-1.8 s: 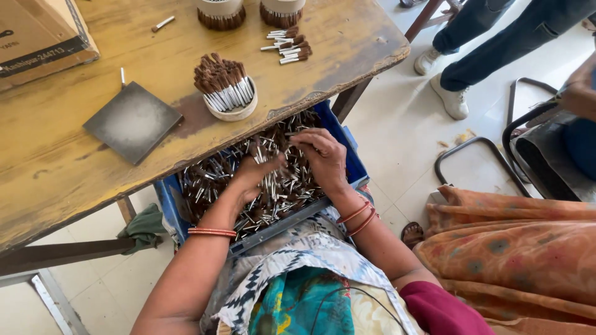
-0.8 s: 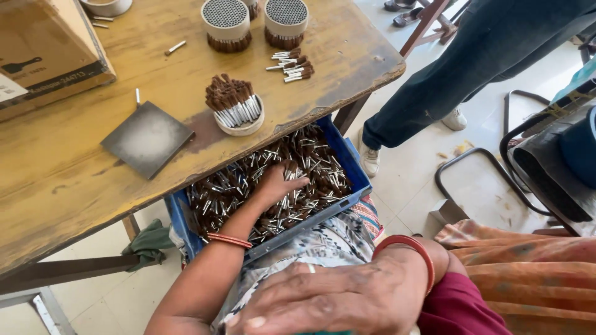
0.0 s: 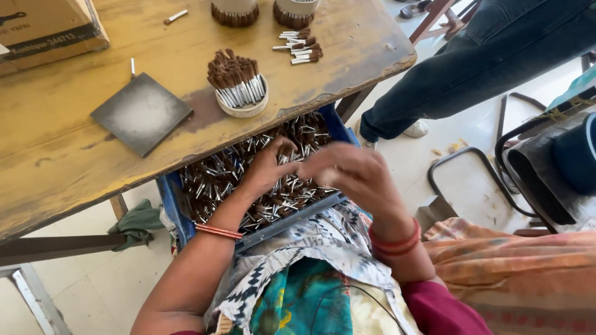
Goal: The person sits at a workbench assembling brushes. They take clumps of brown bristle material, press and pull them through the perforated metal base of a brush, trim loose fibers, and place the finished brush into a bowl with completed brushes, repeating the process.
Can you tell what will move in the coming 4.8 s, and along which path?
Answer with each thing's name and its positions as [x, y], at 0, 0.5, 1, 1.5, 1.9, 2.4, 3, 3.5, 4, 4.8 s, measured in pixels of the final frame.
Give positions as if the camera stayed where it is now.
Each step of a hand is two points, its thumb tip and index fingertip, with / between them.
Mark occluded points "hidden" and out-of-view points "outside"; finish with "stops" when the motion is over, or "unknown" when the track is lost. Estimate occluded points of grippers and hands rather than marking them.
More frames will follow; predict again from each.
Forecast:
bunch of brown brush heads with metal ferrules: [284, 155] [271, 149] [266, 157] [271, 147] [272, 151] [280, 151] [272, 160] [276, 158] [276, 155] [269, 157]
left hand: [305, 168]/[291, 150] [286, 150]/[288, 151] [266, 137]/[268, 140] [286, 152]/[284, 147] [287, 158]/[285, 150] [294, 162]/[286, 146] [271, 140]/[275, 139] [268, 137]/[279, 144] [291, 167]/[287, 147] [272, 142]/[277, 144]
right hand: [325, 183]/[310, 177] [298, 145]/[298, 136] [279, 184]/[262, 177] [289, 161]/[289, 151] [297, 152]/[291, 145] [291, 153]/[289, 139] [292, 160]/[284, 149] [289, 168]/[284, 155] [276, 175]/[278, 132] [284, 181]/[263, 175]

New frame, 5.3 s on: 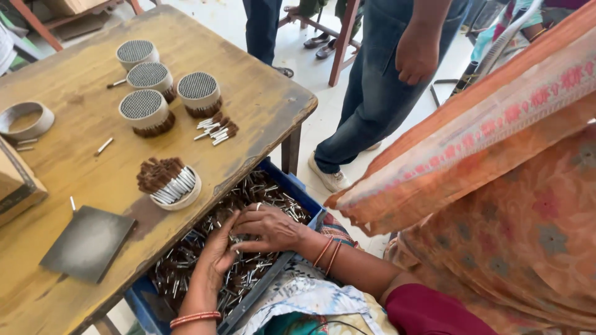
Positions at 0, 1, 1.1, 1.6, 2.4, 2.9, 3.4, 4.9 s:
bunch of brown brush heads with metal ferrules: [226, 234] [234, 228] [238, 232] [245, 234] [246, 234] [249, 234] [244, 230] [229, 220]
left hand: [233, 212]/[241, 210] [239, 216]/[239, 208] [248, 219]/[243, 209] [254, 223]/[254, 218] [258, 224]/[257, 219] [261, 225]/[259, 219] [257, 225]/[254, 218] [235, 213]/[239, 210]
right hand: [238, 248]/[230, 229] [248, 219]/[241, 199] [266, 197]/[252, 177] [363, 154]/[310, 129] [356, 157]/[304, 141] [329, 172]/[285, 164] [350, 140]/[326, 128] [236, 244]/[227, 232]

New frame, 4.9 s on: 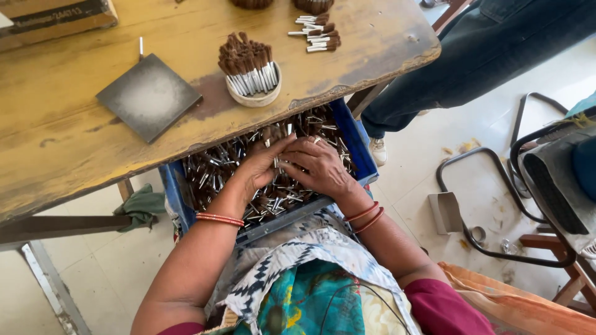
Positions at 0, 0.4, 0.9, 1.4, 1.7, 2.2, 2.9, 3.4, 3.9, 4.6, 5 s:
left hand: [287, 138]/[289, 137] [298, 160]/[297, 143] [294, 135]/[298, 134] [298, 147]/[296, 135] [291, 139]/[292, 133] [290, 140]/[293, 136] [282, 137]/[287, 135] [290, 134]/[292, 130] [298, 155]/[301, 142] [287, 136]/[291, 135] [302, 147]/[303, 138]
right hand: [285, 169]/[283, 153] [284, 169]/[289, 123] [309, 149]/[304, 138] [306, 144]/[306, 134] [295, 156]/[294, 145] [295, 161]/[296, 144] [295, 167]/[280, 152] [297, 158]/[295, 148] [280, 178]/[285, 122] [299, 156]/[296, 149] [311, 137]/[310, 133]

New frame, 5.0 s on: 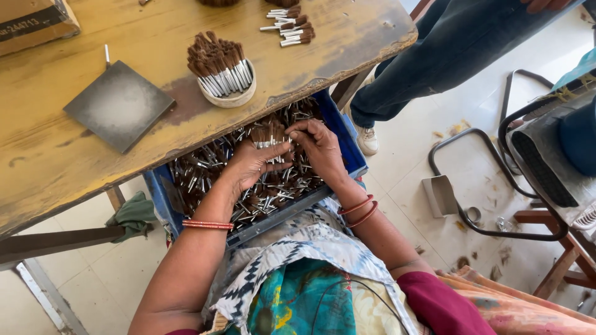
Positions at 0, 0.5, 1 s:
bunch of brown brush heads with metal ferrules: [270, 140] [263, 140] [268, 158]
left hand: [285, 146]/[285, 137] [278, 140]/[278, 134] [287, 164]/[288, 149]
right hand: [292, 134]/[291, 131] [301, 130]/[299, 123] [268, 182]/[256, 141]

